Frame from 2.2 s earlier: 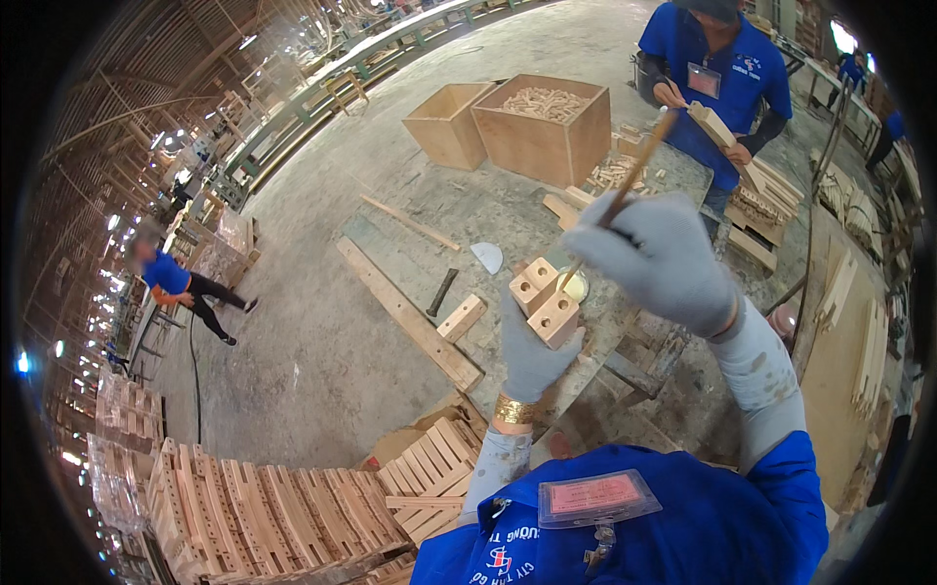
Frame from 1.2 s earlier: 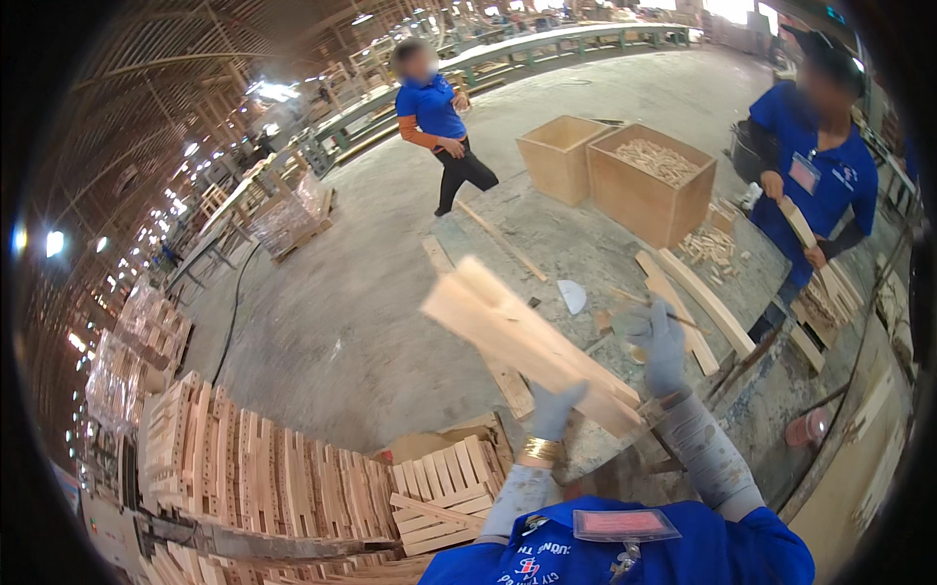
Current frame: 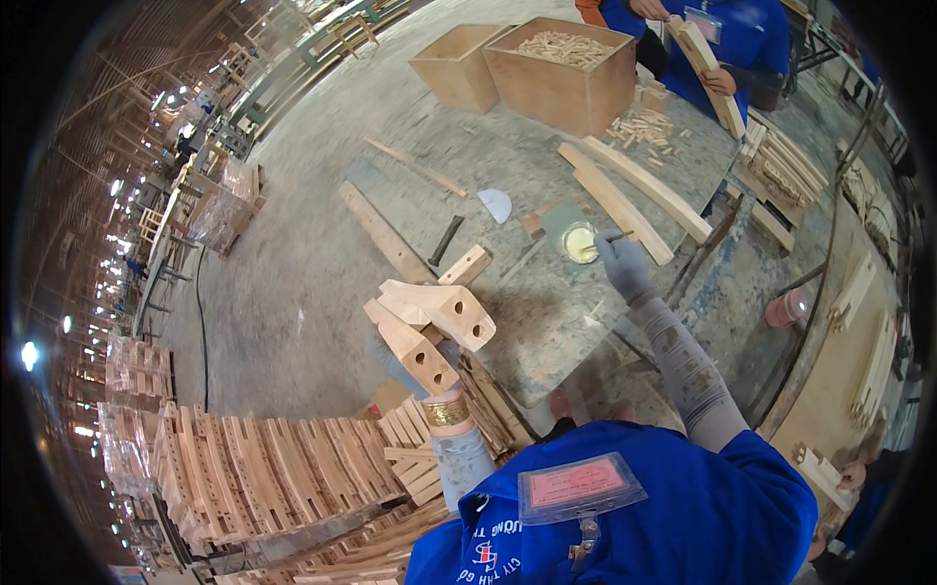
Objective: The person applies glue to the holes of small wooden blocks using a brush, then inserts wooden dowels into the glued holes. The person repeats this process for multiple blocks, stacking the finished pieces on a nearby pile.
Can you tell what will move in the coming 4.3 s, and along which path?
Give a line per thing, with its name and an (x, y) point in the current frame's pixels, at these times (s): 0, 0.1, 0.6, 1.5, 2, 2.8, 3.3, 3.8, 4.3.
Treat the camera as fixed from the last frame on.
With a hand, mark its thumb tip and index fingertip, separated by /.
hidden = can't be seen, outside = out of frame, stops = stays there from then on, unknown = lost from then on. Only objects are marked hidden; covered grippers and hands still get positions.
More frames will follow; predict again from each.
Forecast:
thin glue brush: (608, 241) (609, 246) (651, 198) (755, 295) (785, 275) (767, 306) (763, 294) (627, 232) (605, 243)
pair of curved drilled wooden pieces: (426, 328) (433, 321) (479, 287) (535, 276) (537, 274) (534, 274) (532, 269) (481, 282) (467, 299)
left hand: (435, 314)/(399, 302) (454, 311)/(404, 294) (486, 291)/(453, 270) (480, 269)/(508, 253) (475, 268)/(503, 247) (501, 270)/(504, 252) (501, 262)/(497, 242) (423, 284)/(445, 260) (457, 299)/(444, 272)
right hand: (599, 241)/(603, 247) (605, 244)/(604, 251) (667, 190)/(654, 195) (703, 291)/(714, 281) (753, 270)/(750, 266) (713, 318)/(720, 308) (717, 304)/(720, 294) (615, 235)/(619, 237) (599, 246)/(601, 246)

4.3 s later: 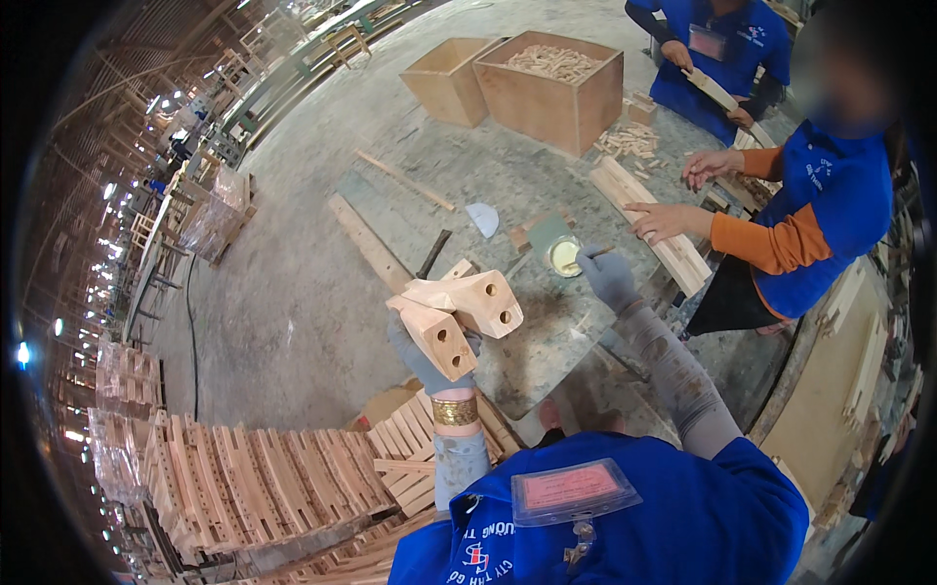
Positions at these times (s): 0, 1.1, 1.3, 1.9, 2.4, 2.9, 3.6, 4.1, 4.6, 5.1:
thin glue brush: (590, 256) (698, 278) (705, 291) (628, 229) (594, 250) (603, 258) (657, 256) (672, 283) (680, 269) (641, 234)
pair of curved drilled wooden pieces: (452, 313) (491, 285) (493, 289) (481, 299) (453, 315) (453, 305) (478, 289) (497, 286) (498, 278) (479, 283)
left hand: (442, 313)/(430, 287) (427, 292)/(455, 269) (430, 291)/(457, 271) (441, 296)/(448, 275) (423, 314)/(421, 292) (457, 304)/(429, 284) (424, 289)/(454, 265) (442, 280)/(469, 259) (440, 276)/(467, 255) (424, 281)/(442, 258)
right hand: (584, 259)/(586, 259) (656, 287)/(658, 279) (661, 297)/(663, 288) (618, 231)/(616, 238) (585, 249)/(591, 258) (606, 252)/(596, 255) (650, 253)/(636, 261) (638, 283)/(636, 277) (672, 264)/(656, 268) (633, 230)/(624, 232)

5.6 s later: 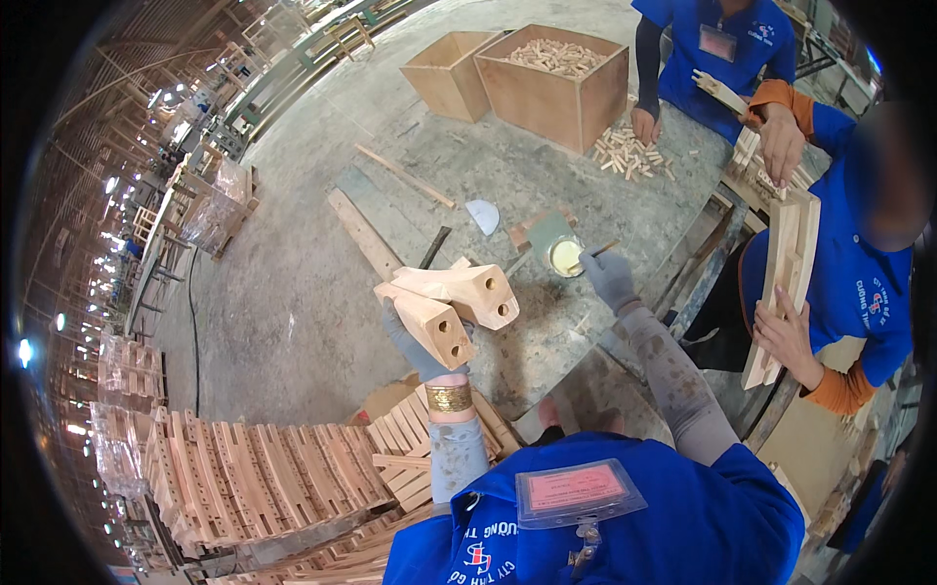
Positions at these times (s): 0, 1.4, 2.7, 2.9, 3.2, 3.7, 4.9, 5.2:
thin glue brush: (593, 254) (663, 257) (682, 292) (681, 290) (674, 296) (697, 282) (707, 285) (734, 290)
pair of curved drilled wooden pieces: (445, 306) (455, 299) (483, 287) (487, 290) (488, 289) (496, 278) (511, 266) (578, 206)
left hand: (399, 304)/(407, 283) (398, 298)/(423, 275) (425, 283)/(452, 262) (429, 283)/(458, 262) (431, 282)/(460, 259) (441, 275)/(457, 257) (494, 252)/(499, 243) (584, 196)/(563, 193)
right hand: (583, 255)/(590, 266) (669, 244)/(647, 252) (684, 287)/(666, 286) (673, 288)/(660, 283) (644, 297)/(640, 286) (690, 279)/(671, 278) (717, 293)/(708, 272) (739, 304)/(730, 286)

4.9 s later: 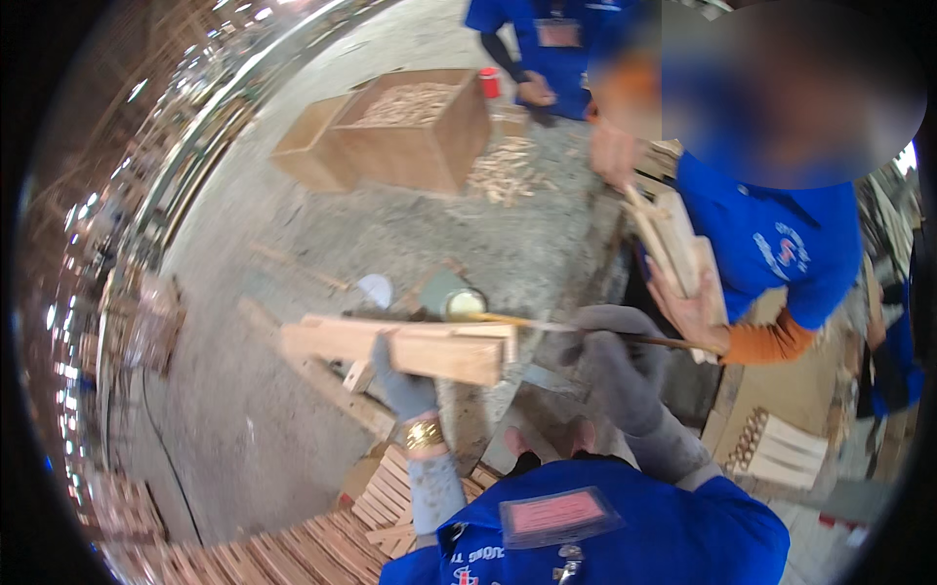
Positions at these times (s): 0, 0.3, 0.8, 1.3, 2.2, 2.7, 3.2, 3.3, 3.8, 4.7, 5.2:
thin glue brush: (583, 331) (619, 320) (652, 349) (507, 421) (396, 458) hidden hidden hidden (388, 458) (395, 455) (380, 481)
pair of curved drilled wooden pieces: (403, 347) (454, 261) (466, 238) (481, 239) stops
pair of curved drilled wooden pieces: hidden hidden hidden hidden hidden hidden hidden hidden hidden (373, 501) (324, 514)
left hand: (380, 341)/(387, 325) (455, 251)/(439, 250) (499, 229)/(450, 239) (358, 399)/(335, 413) (427, 483)/(419, 472) (418, 445)/(413, 430) (420, 449)/(415, 434) (421, 453)/(416, 438) (431, 478)/(424, 464) (382, 489)/(361, 489) (299, 529)/(283, 550)
right hand: (597, 334)/(580, 316) (629, 332)/(613, 317) (662, 354)/(653, 336) (487, 371)/(472, 358) (417, 472)/(397, 469) (400, 476)/(382, 469) (395, 477)/(381, 470) (397, 479)/(382, 472) (412, 480)/(391, 471) (412, 464)/(390, 463) (403, 499)/(384, 491)

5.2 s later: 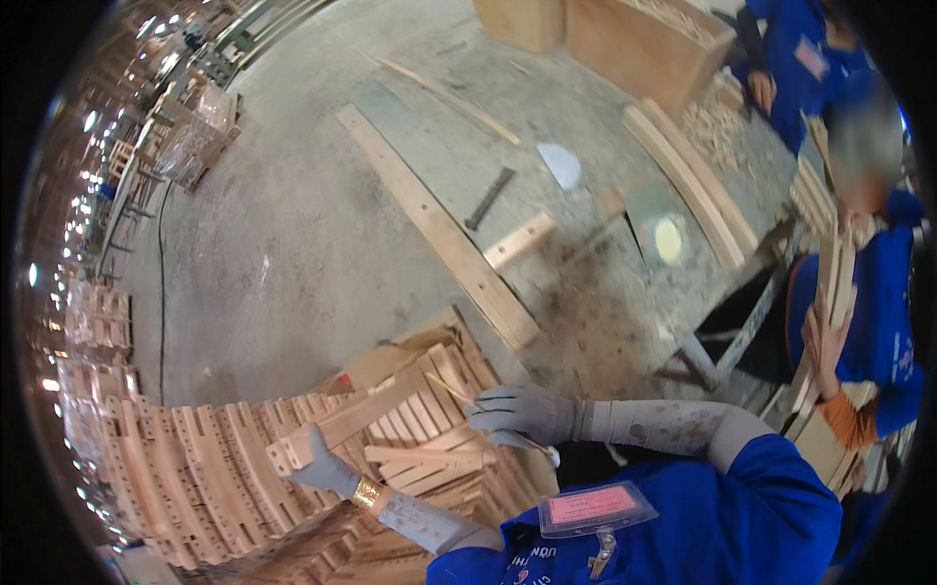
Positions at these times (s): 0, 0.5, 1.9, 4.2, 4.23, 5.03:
thin glue brush: (476, 405) (621, 418) (702, 287) (689, 228) (689, 229) (686, 249)
pair of curved drilled wooden pieces: (351, 418) (542, 478) (629, 305) (657, 325) (658, 322) (639, 343)
left hand: (310, 431)/(273, 452) (451, 518)/(342, 513) (568, 299)/(542, 251) (687, 301)/(599, 240) (686, 299)/(599, 239) (670, 324)/(584, 283)
right hand: (499, 439)/(477, 420) (612, 520)/(647, 466) (671, 308)/(654, 252) (679, 234)/(679, 244) (679, 234)/(680, 244) (684, 246)/(675, 256)

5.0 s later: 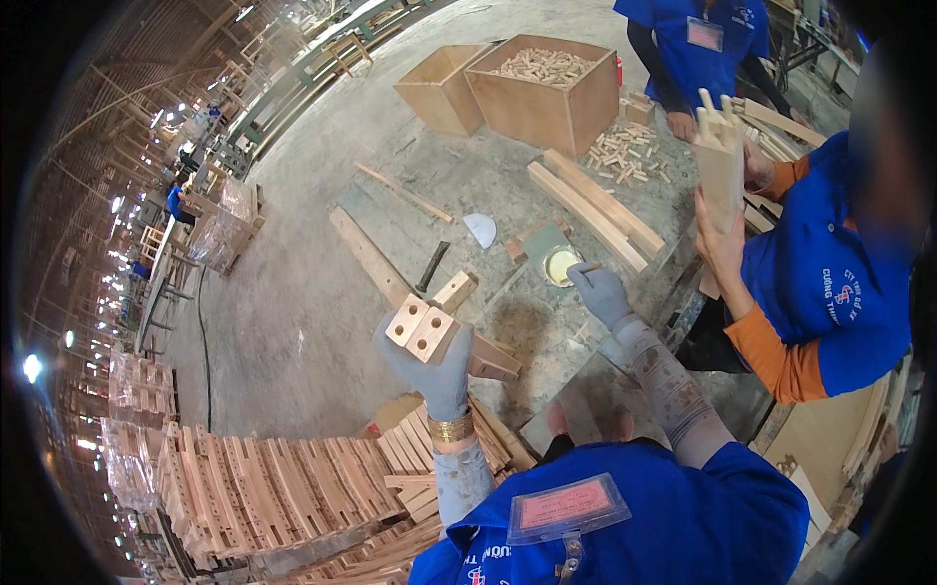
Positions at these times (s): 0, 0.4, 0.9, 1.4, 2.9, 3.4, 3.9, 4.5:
thin glue brush: (583, 272) (592, 282) (592, 267) (515, 183) (462, 153) (405, 231) (404, 228) (441, 196)
pair of curved drilled wooden pieces: (444, 339) (451, 338) (466, 327) (484, 305) (488, 295) stops
left hand: (465, 327)/(401, 310) (477, 328)/(406, 307) (495, 323)/(428, 300) (529, 313)/(464, 283) (536, 304)/(471, 271) (535, 304)/(468, 274) (537, 306)/(474, 271) (540, 305)/(478, 272)
right hand: (575, 271)/(577, 280) (587, 279)/(580, 281) (612, 262)/(605, 264) (472, 216)/(482, 214) (436, 186)/(471, 191) (399, 275)/(436, 256) (402, 273)/(440, 252) (429, 231)/(462, 218)

